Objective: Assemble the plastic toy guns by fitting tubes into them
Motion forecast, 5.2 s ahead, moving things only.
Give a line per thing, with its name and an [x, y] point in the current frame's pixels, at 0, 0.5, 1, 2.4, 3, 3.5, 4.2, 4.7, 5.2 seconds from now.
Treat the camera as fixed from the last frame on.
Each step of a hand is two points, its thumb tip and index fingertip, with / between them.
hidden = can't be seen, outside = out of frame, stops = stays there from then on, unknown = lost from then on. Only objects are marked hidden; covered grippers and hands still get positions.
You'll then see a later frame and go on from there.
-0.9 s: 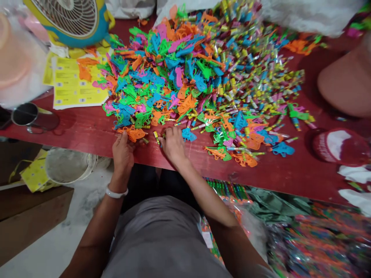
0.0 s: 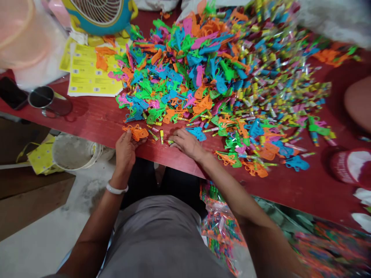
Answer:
orange toy gun: [138, 133] [136, 137] [157, 143] [175, 152] [174, 152] [174, 152] [173, 152] [266, 118] [265, 126]
blue toy gun: [197, 134] [197, 134] [197, 134] [197, 134] [197, 134] [197, 134] [197, 134] [197, 134] [191, 139]
small bunch of yellow tubes: [172, 142] [160, 134] [180, 145] [189, 149] [190, 149] [186, 153] [184, 161] [274, 136] [211, 146]
left hand: [131, 127]/[135, 133] [129, 131]/[132, 135] [161, 140]/[158, 137] [178, 145]/[175, 145] [177, 145]/[174, 147] [178, 144]/[173, 147] [179, 145]/[174, 148] [196, 135]/[198, 126] [185, 141]/[187, 139]
right hand: [170, 145]/[167, 141] [157, 135]/[161, 133] [179, 141]/[176, 133] [181, 151]/[185, 143] [188, 146]/[185, 146] [184, 149]/[180, 151] [181, 154]/[178, 160] [253, 145]/[262, 137] [203, 145]/[207, 140]

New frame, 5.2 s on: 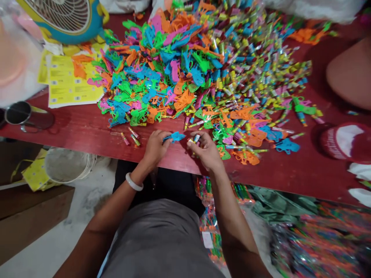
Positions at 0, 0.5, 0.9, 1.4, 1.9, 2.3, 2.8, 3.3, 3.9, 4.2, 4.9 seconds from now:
blue toy gun: [176, 137] [173, 149] [171, 153] [181, 156] [233, 119] stops
green toy gun: hidden hidden hidden hidden [145, 121] [151, 126] [161, 133] [162, 138] [165, 141] [226, 112] [250, 106]
small bunch of yellow tubes: [195, 141] [185, 142] [183, 146] [194, 150] hidden hidden hidden hidden hidden hidden hidden
pink tube: hidden [169, 137] [169, 137] [169, 137] [167, 138] [173, 139] [175, 142] [175, 137] [174, 146] hidden hidden
left hand: [171, 140]/[173, 137] [173, 144]/[173, 146] [174, 145]/[170, 150] [176, 145]/[174, 147] [145, 125]/[142, 121] [151, 130]/[149, 128] [166, 136]/[163, 134] [166, 137]/[165, 135] [169, 139]/[168, 140] [158, 134]/[156, 131] [154, 119]/[157, 114]
right hand: [186, 140]/[190, 135] [179, 144]/[182, 141] [177, 149]/[180, 146] [196, 147]/[196, 149] [170, 135]/[176, 138] [167, 138]/[170, 139] [167, 141]/[168, 142] [170, 141]/[171, 134] [169, 148]/[169, 144] [222, 131]/[240, 119] [172, 158]/[162, 153]

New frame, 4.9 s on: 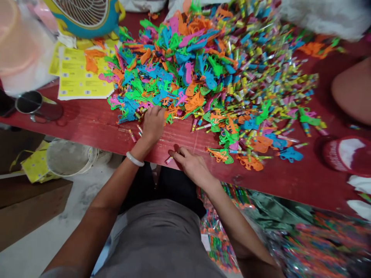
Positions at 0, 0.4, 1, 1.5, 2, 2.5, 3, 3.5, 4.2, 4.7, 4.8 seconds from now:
orange and green toy gun: [166, 116] [170, 129] [163, 143] [167, 144] [169, 147] [169, 148] [171, 145] [171, 146] [195, 133] stops
pink and yellow tube: [170, 159] [186, 140] [175, 147] [185, 144] [183, 143] [183, 146] [186, 142] [182, 141] hidden hidden hidden
left hand: [164, 119]/[167, 114] [171, 132]/[164, 130] [171, 137]/[170, 136] [176, 138]/[173, 140] [178, 139]/[176, 142] [178, 139]/[175, 143] [178, 139]/[176, 140] [178, 138]/[177, 141] [152, 136]/[150, 133] [144, 142]/[134, 133] [142, 142]/[134, 133]
right hand: [179, 159]/[168, 153] [183, 143]/[182, 135] [177, 149]/[172, 145] [183, 146]/[180, 143] [183, 145]/[177, 141] [182, 146]/[181, 143] [186, 144]/[185, 138] [185, 142]/[183, 139] [238, 135]/[243, 126] [155, 128]/[158, 123] [155, 129]/[155, 123]

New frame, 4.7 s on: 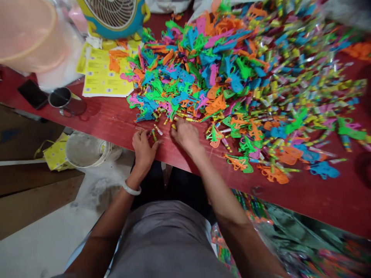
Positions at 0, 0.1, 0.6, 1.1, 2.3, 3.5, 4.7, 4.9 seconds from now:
blue toy gun with green slide: hidden hidden hidden [146, 114] [147, 113] [179, 151] [276, 111] [276, 111]
bunch of pink and yellow tubes: [155, 133] [155, 133] [158, 136] [158, 133] [185, 136] [197, 153] [230, 147] [205, 142]
left hand: [160, 140]/[151, 131] [157, 140]/[151, 131] [155, 140]/[156, 134] [155, 136]/[154, 129] [149, 126]/[150, 125] [190, 149]/[182, 149] [169, 119]/[170, 118] [170, 124]/[173, 117]
right hand: [172, 127]/[175, 123] [172, 128]/[172, 123] [165, 135]/[158, 130] [165, 137]/[161, 132] [175, 136]/[178, 134] [187, 154]/[187, 152] [224, 140]/[224, 134] [194, 139]/[193, 136]

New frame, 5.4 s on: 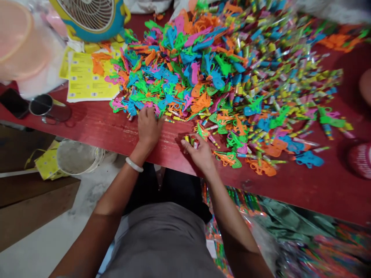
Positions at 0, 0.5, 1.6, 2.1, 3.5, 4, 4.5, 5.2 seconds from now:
green and pink toy gun: [154, 113] [166, 131] [168, 153] [168, 154] [235, 108] stops
blue and orange toy gun: hidden hidden hidden hidden [165, 137] [171, 145] stops
bunch of pink and yellow tubes: [191, 141] [188, 141] [183, 150] [180, 156] [180, 146] [186, 146] [186, 148] [184, 148]
left hand: [163, 116]/[158, 110] [162, 132]/[162, 134] [176, 148]/[169, 148] [176, 147]/[171, 149] [175, 135]/[174, 136] [179, 144]/[176, 143] stops
right hand: [181, 140]/[184, 139] [177, 140]/[179, 137] [175, 150]/[172, 145] [178, 157]/[170, 149] [174, 147]/[174, 144] stops

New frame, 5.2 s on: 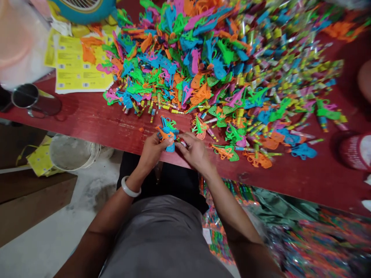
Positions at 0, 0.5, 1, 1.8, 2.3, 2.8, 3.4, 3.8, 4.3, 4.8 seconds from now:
blue and orange toy gun: [168, 140] [190, 130] [263, 102] stops
blue toy gun with green slide: [169, 125] [169, 125] [174, 129] [160, 126] [170, 137] [166, 142] [166, 142] [167, 145] [198, 128] [198, 128]
bunch of pink and yellow tubes: [183, 142] [205, 133] [180, 135] [183, 135] [185, 134] [183, 140] [182, 143] [180, 151] hidden hidden
left hand: [177, 139]/[175, 138] [181, 134]/[176, 134] [172, 130]/[169, 129] [159, 128]/[155, 125] [176, 145]/[174, 132] [168, 136]/[166, 137] [170, 136]/[167, 137] [170, 140]/[168, 143] [151, 102]/[141, 90] [145, 119]/[144, 108]
right hand: [175, 142]/[173, 140] [199, 135]/[199, 129] [175, 136]/[176, 134] [164, 145]/[162, 143] [176, 133]/[181, 134] [179, 139]/[175, 135] [181, 144]/[175, 139] [181, 154]/[172, 145] [222, 123]/[222, 109] [157, 121]/[160, 117]

